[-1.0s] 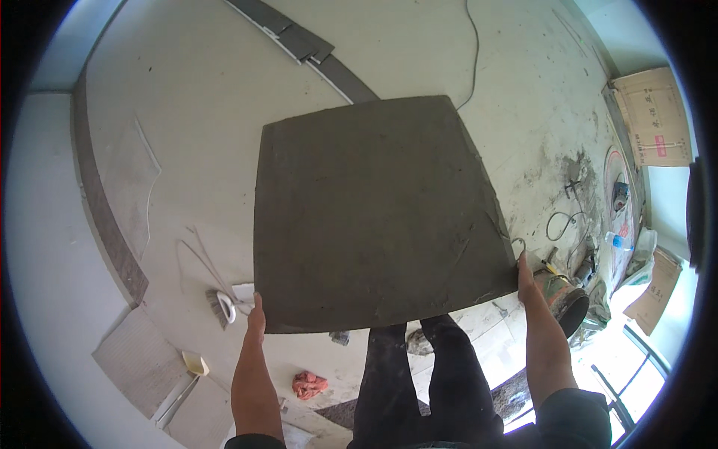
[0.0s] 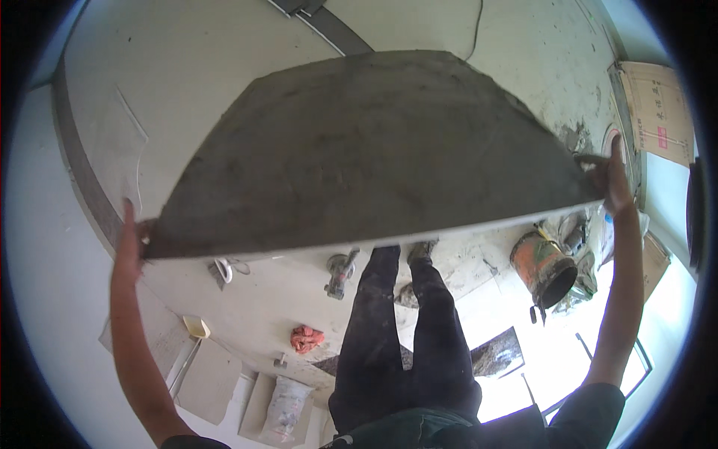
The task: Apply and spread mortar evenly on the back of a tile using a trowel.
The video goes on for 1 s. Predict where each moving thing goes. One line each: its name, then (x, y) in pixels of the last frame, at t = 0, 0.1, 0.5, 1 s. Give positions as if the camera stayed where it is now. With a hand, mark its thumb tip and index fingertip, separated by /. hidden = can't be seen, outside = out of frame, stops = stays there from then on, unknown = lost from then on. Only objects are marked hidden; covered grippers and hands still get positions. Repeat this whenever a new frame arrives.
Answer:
large mortar-coated tile: (372, 140) (369, 119) (335, 49) (272, 40)
left hand: (128, 202)/(157, 221) (106, 182)/(142, 204) (77, 154)/(106, 151) (112, 136)/(118, 128)
right hand: (612, 137)/(576, 161) (626, 114)/(585, 136) (649, 92)/(612, 74) (624, 67)/(600, 56)

